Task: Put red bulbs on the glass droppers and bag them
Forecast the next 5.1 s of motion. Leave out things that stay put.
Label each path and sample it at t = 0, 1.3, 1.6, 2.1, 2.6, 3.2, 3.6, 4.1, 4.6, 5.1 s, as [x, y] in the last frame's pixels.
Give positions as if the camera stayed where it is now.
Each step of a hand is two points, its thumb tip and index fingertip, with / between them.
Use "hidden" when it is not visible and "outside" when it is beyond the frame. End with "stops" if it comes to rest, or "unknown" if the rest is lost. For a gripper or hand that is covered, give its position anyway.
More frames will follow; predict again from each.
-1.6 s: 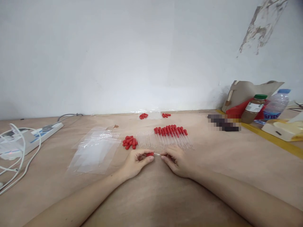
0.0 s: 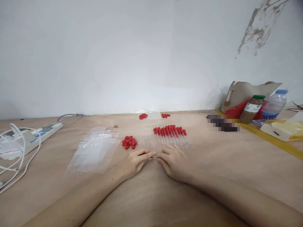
red rubber bulb: hidden [163, 132] [155, 131] stops
clear glass dropper tube: [155, 158] [169, 139] [157, 138] hidden hidden [157, 140] stops
red rubber bulb: hidden hidden hidden hidden hidden [128, 139] [151, 159] [151, 156] [151, 153] [153, 157]
clear glass dropper tube: hidden hidden hidden hidden [153, 134] [167, 143] [165, 149] [162, 154] [159, 154] [159, 156]
left hand: [147, 158]/[157, 154] [150, 160]/[150, 161] [150, 160]/[151, 161] [150, 160]/[150, 161] [136, 141]/[132, 143] [129, 139]/[125, 141] [146, 156]/[145, 158] [153, 157]/[153, 157] [153, 154]/[156, 154] [153, 157]/[157, 158]
right hand: [160, 159]/[160, 162] [172, 139]/[172, 142] [156, 138]/[157, 140] [152, 136]/[154, 135] [156, 133]/[159, 138] [171, 145]/[169, 142] [170, 150]/[168, 151] [168, 156]/[166, 157] [164, 157]/[164, 159] [163, 156]/[161, 158]

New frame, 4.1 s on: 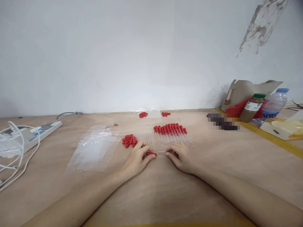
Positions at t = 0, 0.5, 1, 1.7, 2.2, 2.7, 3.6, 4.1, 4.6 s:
red rubber bulb: [151, 154] [152, 151] [154, 155] [154, 159] [160, 130] [154, 129] stops
clear glass dropper tube: [162, 152] [160, 152] [160, 154] [160, 158] [167, 142] [155, 136] [154, 138] stops
red rubber bulb: hidden hidden hidden hidden hidden hidden hidden [123, 136] [149, 151]
clear glass dropper tube: hidden hidden hidden hidden hidden hidden hidden [156, 132] [163, 144]
left hand: [154, 155]/[154, 155] [154, 152]/[156, 152] [154, 155]/[157, 157] [155, 160]/[158, 159] [147, 154]/[147, 155] [147, 154]/[147, 157] [127, 133]/[125, 134] [129, 135]/[126, 137] [147, 153]/[147, 150]
right hand: [168, 154]/[167, 155] [165, 155]/[164, 157] [164, 154]/[162, 156] [161, 157]/[162, 162] [166, 140]/[167, 145] [154, 133]/[156, 134] [152, 137]/[155, 137] [158, 130]/[161, 137] [169, 147]/[167, 148]

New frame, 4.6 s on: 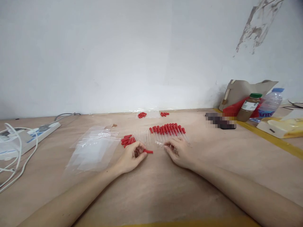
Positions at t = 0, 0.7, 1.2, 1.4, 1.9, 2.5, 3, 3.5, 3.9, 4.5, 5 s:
red rubber bulb: [148, 151] [148, 150] [147, 152] [149, 157] [149, 159] [148, 154] [152, 124] [152, 128] stops
clear glass dropper tube: [161, 144] [158, 148] [155, 152] [157, 155] [158, 158] [154, 157] [155, 132] [153, 137] stops
left hand: [146, 153]/[146, 150] [148, 152]/[149, 149] [150, 154]/[152, 153] [152, 158]/[154, 158] [153, 161]/[155, 161] [148, 155]/[151, 150] [146, 155]/[146, 157] [146, 155]/[146, 157] [146, 155]/[146, 157] [125, 131]/[123, 133] [127, 131]/[123, 133]
right hand: [167, 147]/[166, 147] [166, 151]/[159, 148] [164, 154]/[157, 151] [165, 154]/[157, 154] [163, 157]/[160, 161] [157, 159]/[158, 163] [154, 131]/[156, 133] [152, 133]/[156, 132] [150, 135]/[154, 133] [149, 133]/[151, 134] [167, 136]/[164, 133]

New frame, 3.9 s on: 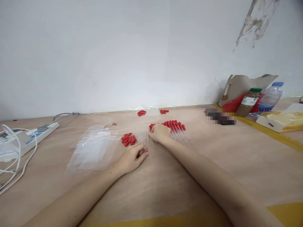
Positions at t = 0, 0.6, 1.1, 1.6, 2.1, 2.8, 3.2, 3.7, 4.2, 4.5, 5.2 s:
red rubber bulb: hidden hidden [126, 131] [146, 152] [145, 149] [147, 154] [147, 156] [151, 142] [147, 125] stops
clear glass dropper tube: hidden hidden [162, 129] [160, 143] [156, 148] [156, 153] [156, 155] [160, 147] [150, 133] stops
left hand: [146, 153]/[146, 155] [125, 130]/[122, 132] [126, 129]/[123, 132] [147, 153]/[152, 149] [147, 150]/[150, 151] [151, 155]/[152, 156] [152, 158]/[153, 158] [146, 155]/[143, 152] [146, 157]/[144, 159] stops
right hand: [150, 133]/[153, 131] [149, 131]/[151, 132] [167, 133]/[164, 131] [168, 145]/[163, 145] [163, 151]/[157, 150] [163, 152]/[160, 155] [161, 156]/[160, 161] [163, 149]/[163, 154] [148, 132]/[150, 132] [149, 131]/[152, 130] [146, 134]/[148, 132]

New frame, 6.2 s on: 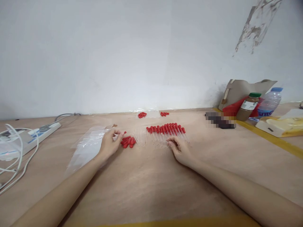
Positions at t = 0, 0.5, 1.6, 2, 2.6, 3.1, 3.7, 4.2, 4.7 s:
red rubber bulb: [124, 133] [149, 150] [150, 157] [149, 157] [160, 132] [155, 126] stops
clear glass dropper tube: [164, 141] [158, 148] [157, 156] [156, 157] [168, 145] [158, 134] hidden hidden hidden
red rubber bulb: hidden hidden hidden hidden hidden hidden hidden [119, 138] [137, 134]
left hand: [124, 133]/[122, 135] [148, 151]/[151, 151] [151, 159]/[153, 158] [152, 160]/[154, 158] [146, 155]/[148, 153] [150, 165]/[145, 164] [145, 151]/[142, 156] [127, 136]/[123, 140] [134, 136]/[133, 137]
right hand: [170, 143]/[168, 142] [165, 150]/[162, 151] [163, 154]/[162, 157] [160, 156]/[163, 162] [166, 143]/[168, 148] [158, 133]/[161, 137] [147, 135]/[149, 134] [145, 136]/[147, 133] [161, 133]/[161, 138]

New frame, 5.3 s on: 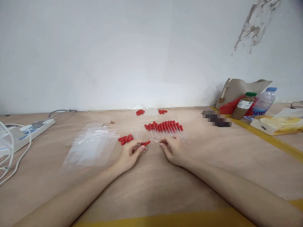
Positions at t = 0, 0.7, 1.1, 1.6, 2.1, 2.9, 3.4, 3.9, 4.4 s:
red rubber bulb: [146, 143] [143, 146] [146, 151] [145, 154] [146, 151] [159, 121] [158, 124] [157, 123] hidden
clear glass dropper tube: [156, 141] [153, 147] [154, 149] [154, 152] [153, 151] [161, 128] hidden hidden hidden
clear glass dropper tube: hidden hidden hidden hidden hidden hidden hidden [140, 136] [152, 128]
left hand: [145, 148]/[147, 143] [145, 147]/[147, 146] [147, 152]/[151, 152] [149, 154]/[151, 154] [148, 152]/[151, 151] [146, 154]/[142, 159] [147, 155]/[147, 158] [126, 135]/[123, 135] [129, 133]/[126, 133]
right hand: [162, 144]/[160, 144] [159, 150]/[157, 152] [160, 148]/[156, 151] [159, 152]/[158, 156] [156, 151]/[156, 157] [160, 127]/[163, 132] [156, 127]/[159, 133] [142, 134]/[145, 134] [151, 126]/[155, 131]

